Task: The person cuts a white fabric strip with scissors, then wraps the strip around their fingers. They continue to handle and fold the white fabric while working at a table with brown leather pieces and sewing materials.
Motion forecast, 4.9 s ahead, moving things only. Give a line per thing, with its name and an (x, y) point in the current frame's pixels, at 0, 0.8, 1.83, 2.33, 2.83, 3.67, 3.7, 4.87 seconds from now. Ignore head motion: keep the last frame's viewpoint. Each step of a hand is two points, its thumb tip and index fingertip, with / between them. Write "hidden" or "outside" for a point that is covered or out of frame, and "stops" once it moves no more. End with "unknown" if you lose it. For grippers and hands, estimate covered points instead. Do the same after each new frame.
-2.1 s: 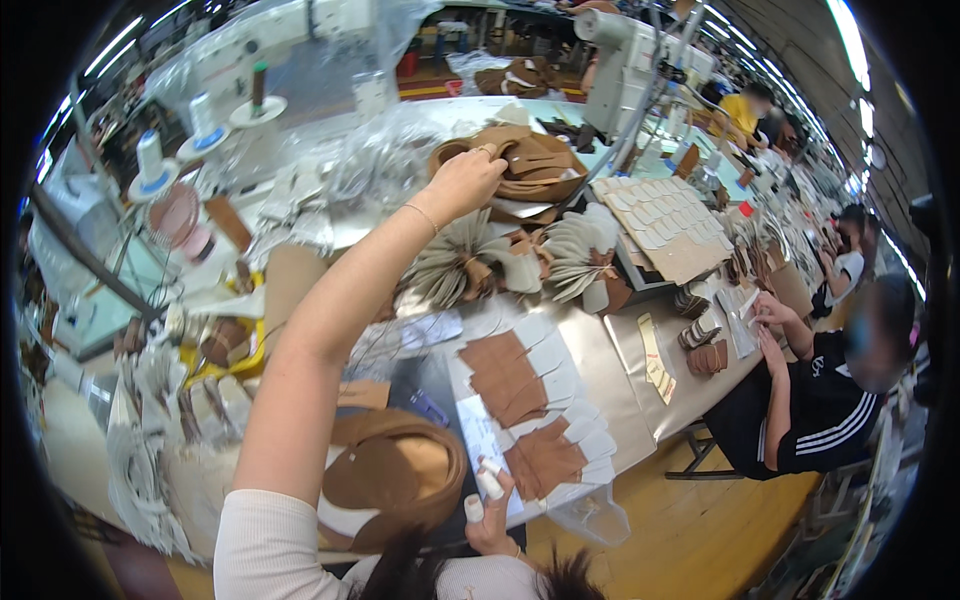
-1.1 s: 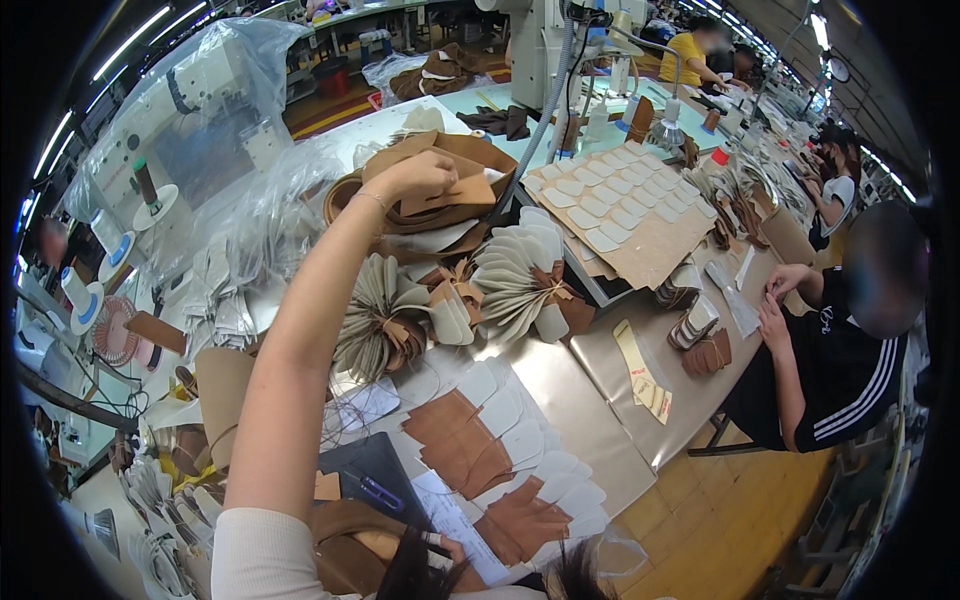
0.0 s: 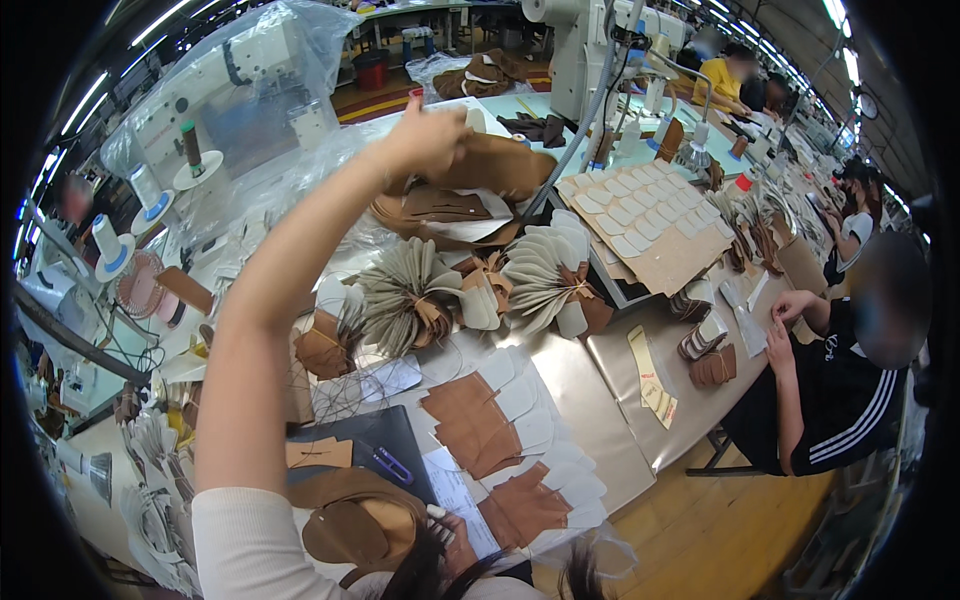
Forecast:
brown leather bundle with tan tag: (483, 165) hidden (126, 533) (131, 524) hidden hidden hidden hidden
right hand: (422, 531)/(430, 509) (476, 506)/(480, 478) (534, 445)/(558, 423) (565, 446)/(590, 425) (494, 508)/(499, 485) (427, 542)/(430, 517) (430, 541)/(431, 516) (422, 539)/(438, 516)

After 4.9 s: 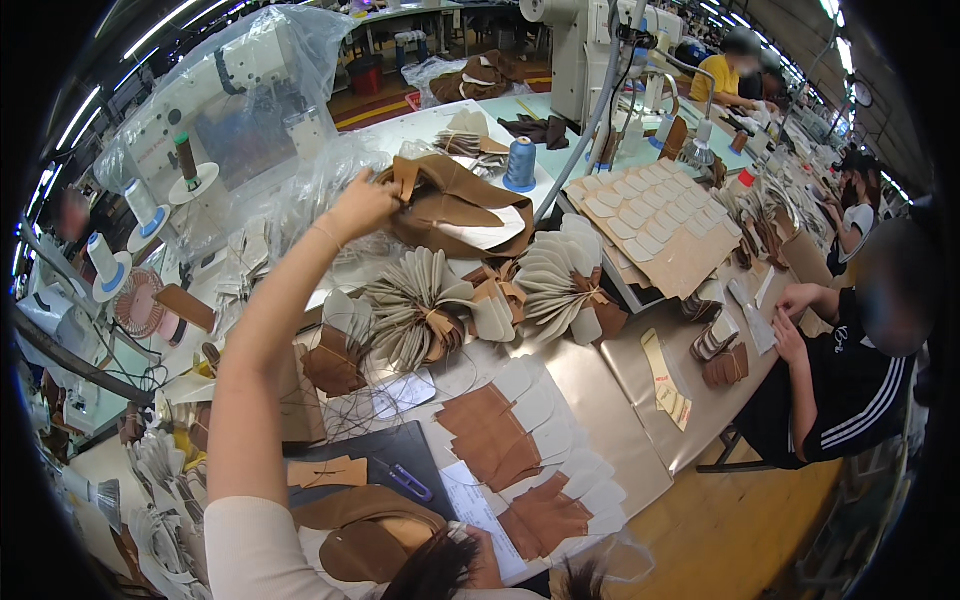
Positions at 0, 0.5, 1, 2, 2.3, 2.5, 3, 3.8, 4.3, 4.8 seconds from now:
brown leather bundle with white piece: (456, 207) (329, 56) hidden (102, 486) (76, 473) (120, 499) (130, 491) (116, 510) stops
left hand: (387, 211)/(392, 206) outside unknown
right hand: (441, 553)/(456, 529) (453, 547)/(457, 523) (501, 507)/(508, 476) (574, 478)/(584, 456) (577, 490)/(593, 465) (576, 486)/(590, 464) (578, 483)/(587, 459) (549, 495)/(553, 479) (494, 535)/(500, 508) (490, 538)/(489, 514)

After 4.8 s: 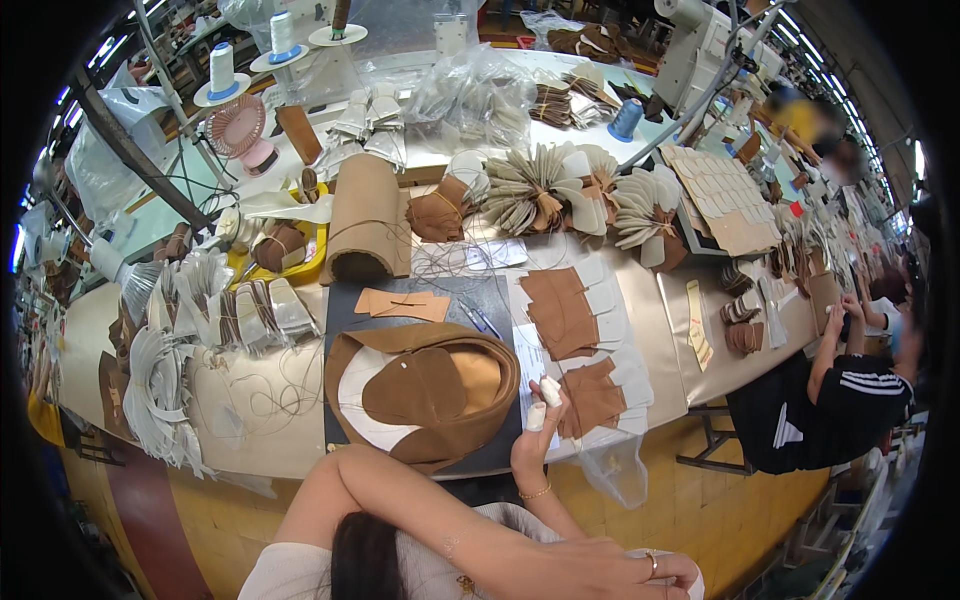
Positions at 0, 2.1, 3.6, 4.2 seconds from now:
clear plastic bag of cut pieces: (470, 99) (610, 92) (728, 309) (700, 309)
left hand: outside outside (780, 217)/(771, 220) (688, 302)/(676, 289)
right hand: (538, 404)/(540, 383) (501, 413)/(519, 385) (743, 384)/(747, 364) (713, 343)/(731, 331)

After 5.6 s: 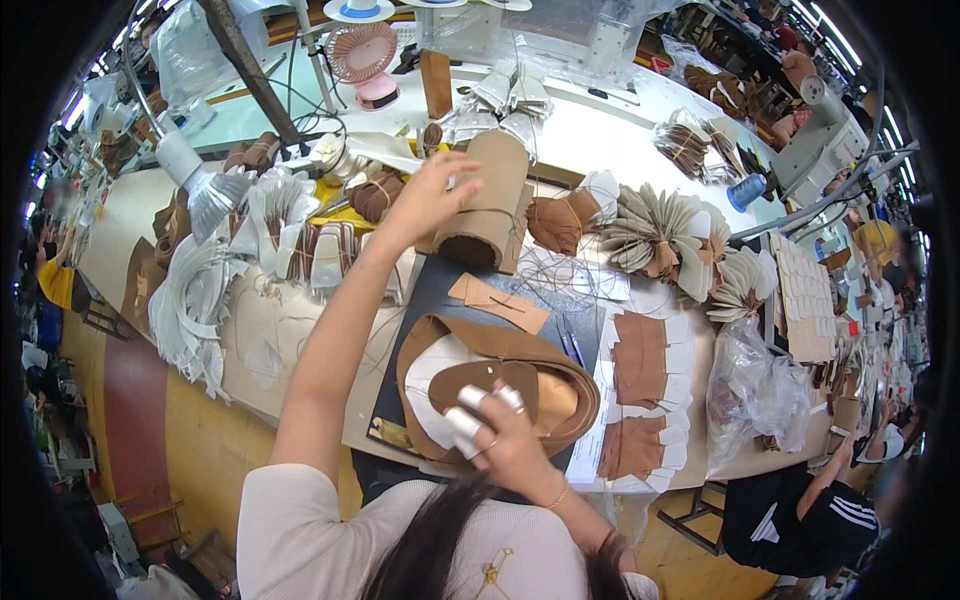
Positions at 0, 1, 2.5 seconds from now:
left hand: (476, 187)/(475, 165) (505, 78)/(496, 77) (310, 184)/(304, 171)

